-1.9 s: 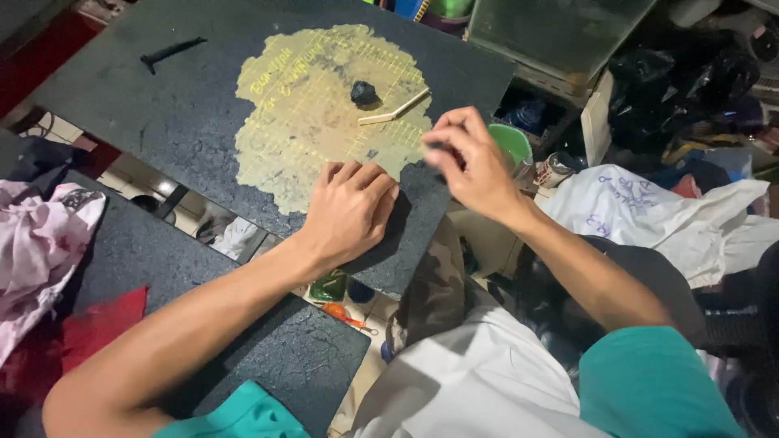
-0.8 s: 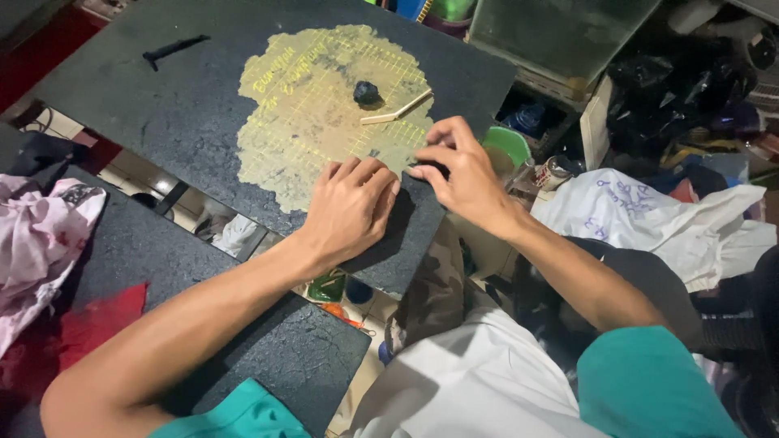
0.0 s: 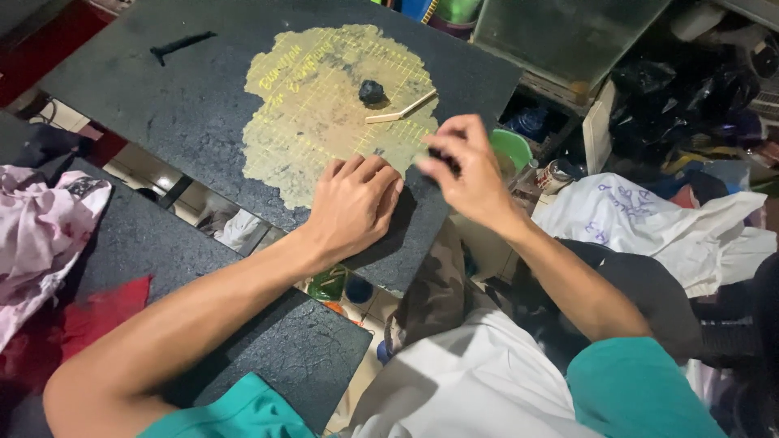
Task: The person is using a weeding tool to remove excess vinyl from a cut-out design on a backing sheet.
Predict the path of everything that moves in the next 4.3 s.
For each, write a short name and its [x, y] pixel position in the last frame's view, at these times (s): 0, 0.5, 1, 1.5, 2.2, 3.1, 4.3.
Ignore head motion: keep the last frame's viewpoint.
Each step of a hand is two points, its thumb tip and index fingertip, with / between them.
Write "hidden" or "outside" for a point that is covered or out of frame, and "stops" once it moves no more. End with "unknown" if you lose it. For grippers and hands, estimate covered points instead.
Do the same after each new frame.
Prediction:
black lump of peeled scraps: [371, 92] [371, 92] [371, 92] [371, 91] [412, 121] [429, 136] [394, 108]
left hand: [397, 185]/[394, 186] [395, 186]/[393, 187] [392, 177]/[394, 174] [387, 101]/[369, 84] [409, 110]/[422, 103] [438, 151]/[439, 113] [392, 107]/[404, 100]
right hand: [420, 161]/[426, 146] [413, 162]/[421, 168] [448, 135]/[429, 141] [449, 138]/[441, 119] [448, 141]/[440, 122] [446, 176]/[448, 100] [465, 145]/[463, 113]

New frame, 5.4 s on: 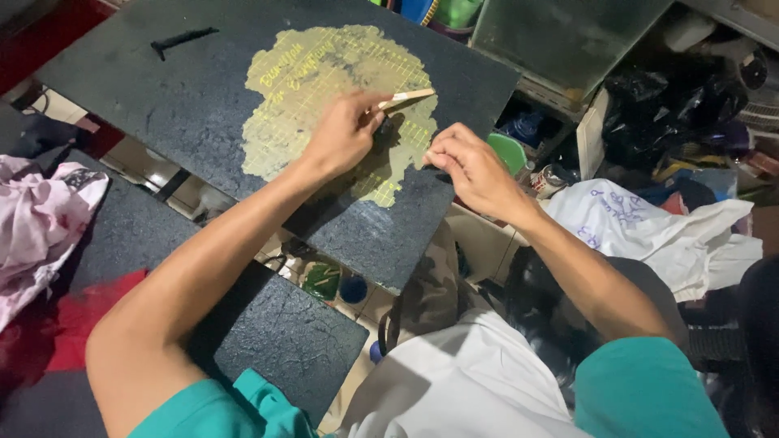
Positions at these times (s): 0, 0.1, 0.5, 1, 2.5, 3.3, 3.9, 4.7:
left hand: [378, 119]/[394, 100] [362, 124]/[394, 112] [347, 97]/[359, 93] [349, 103]/[362, 95] [353, 104]/[363, 95] stops
right hand: [433, 156]/[422, 162] [442, 152]/[427, 140] [435, 150]/[404, 162] [400, 170]/[413, 167] [408, 161]/[399, 160] [393, 185]/[395, 183] [406, 181]/[392, 165] [407, 174]/[407, 180]

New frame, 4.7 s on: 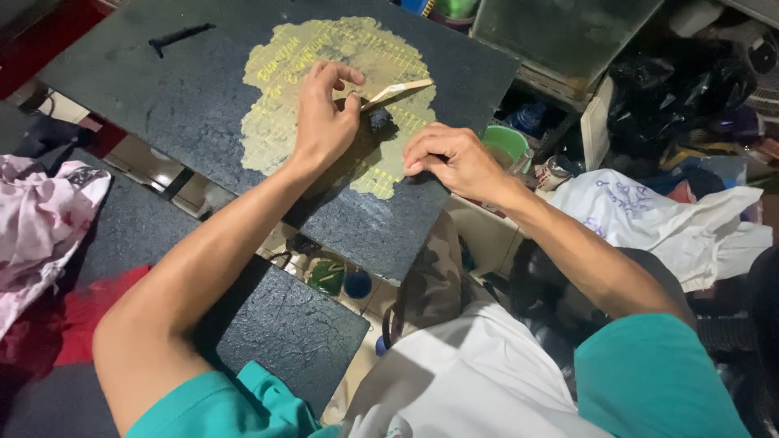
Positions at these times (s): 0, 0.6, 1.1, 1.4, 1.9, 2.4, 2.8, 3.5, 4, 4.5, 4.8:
black lump of peeled scraps: [379, 118] [379, 118] [379, 118] [379, 118] [379, 118] [383, 119] [378, 115] [397, 100] [403, 111] [423, 133] [422, 130]
left hand: [350, 100]/[359, 86] [351, 101]/[361, 86] [351, 99]/[365, 85] [353, 99]/[364, 87] [355, 101]/[365, 89] [397, 119]/[384, 103] [402, 122]/[392, 105] [397, 104]/[412, 86] [400, 107]/[419, 88] [420, 122]/[443, 111] [418, 118]/[443, 105]
right hand: [405, 165]/[405, 171] [401, 162]/[406, 172] [414, 171]/[412, 177] [418, 162]/[404, 166] [400, 174]/[400, 178] [435, 161]/[435, 174] [438, 151]/[450, 155] [437, 132]/[453, 136] [443, 135]/[447, 106] [449, 118]/[447, 133] [456, 117]/[475, 157]

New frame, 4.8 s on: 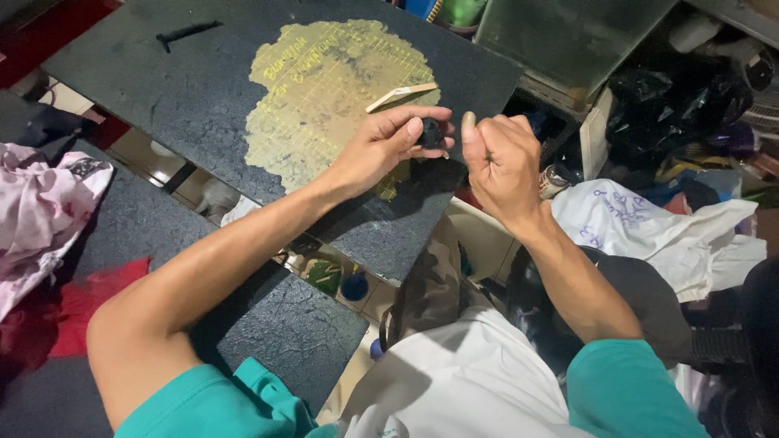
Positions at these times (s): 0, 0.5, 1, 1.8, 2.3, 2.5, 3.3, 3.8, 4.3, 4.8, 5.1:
black lump of peeled scraps: [430, 133] [431, 133] [440, 147] [425, 140] [389, 116] [387, 118] [382, 127] stops
left hand: [426, 121]/[450, 108] [438, 148]/[449, 105] [445, 158]/[463, 118] [428, 131]/[448, 105] [393, 98]/[402, 88] [404, 113]/[378, 133] [376, 86]/[382, 87] [371, 82]/[375, 93] [371, 83]/[376, 95] [369, 84]/[372, 99] [370, 85]/[374, 90]
right hand: [464, 120]/[481, 161] [441, 141]/[460, 140] [436, 158]/[451, 153] [429, 155]/[461, 144] [441, 157]/[420, 157] [424, 159]/[413, 160] [422, 170]/[423, 162] [425, 151]/[409, 159] [414, 170]/[419, 159] [426, 170]/[419, 162] [423, 159]/[423, 153]

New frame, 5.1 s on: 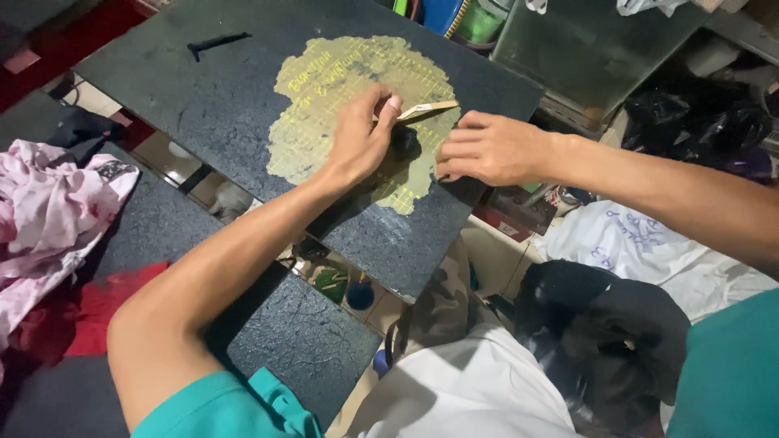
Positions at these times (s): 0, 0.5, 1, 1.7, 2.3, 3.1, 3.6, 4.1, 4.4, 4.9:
right hand: [444, 173]/[443, 167] [432, 179]/[436, 171] [444, 186]/[436, 172] [436, 174]/[434, 167] [446, 177]/[438, 167] [436, 171]/[444, 164] [449, 177]/[443, 167] [451, 183]/[450, 173] [457, 176]/[442, 162] [431, 177]/[436, 181]

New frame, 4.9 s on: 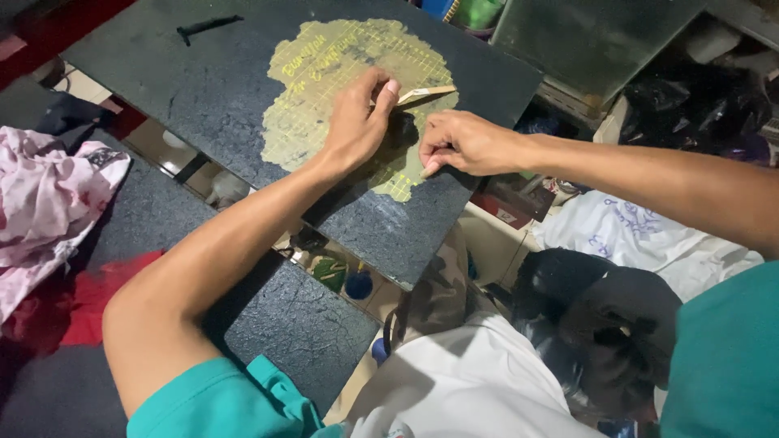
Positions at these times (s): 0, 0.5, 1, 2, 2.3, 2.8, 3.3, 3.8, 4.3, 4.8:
black lump of peeled scraps: [402, 124] [402, 124] [389, 108] [419, 111] [420, 108] [422, 103] [426, 111] [429, 119] [430, 118] [409, 101]
left hand: [396, 82]/[397, 90] [394, 82]/[397, 93] [413, 100]/[404, 111] [426, 119]/[430, 90] [433, 127]/[429, 86] [430, 112]/[428, 95] [427, 116]/[433, 97] [438, 132]/[438, 111] [432, 119]/[441, 112] [421, 108]/[424, 96]
right hand: [427, 164]/[432, 168] [439, 150]/[447, 159] [447, 140]/[458, 140] [446, 139]/[438, 111] [443, 146]/[431, 103] [441, 140]/[426, 99] [444, 121]/[447, 96] [446, 133]/[452, 96] [449, 134]/[451, 94] [464, 107]/[460, 94]

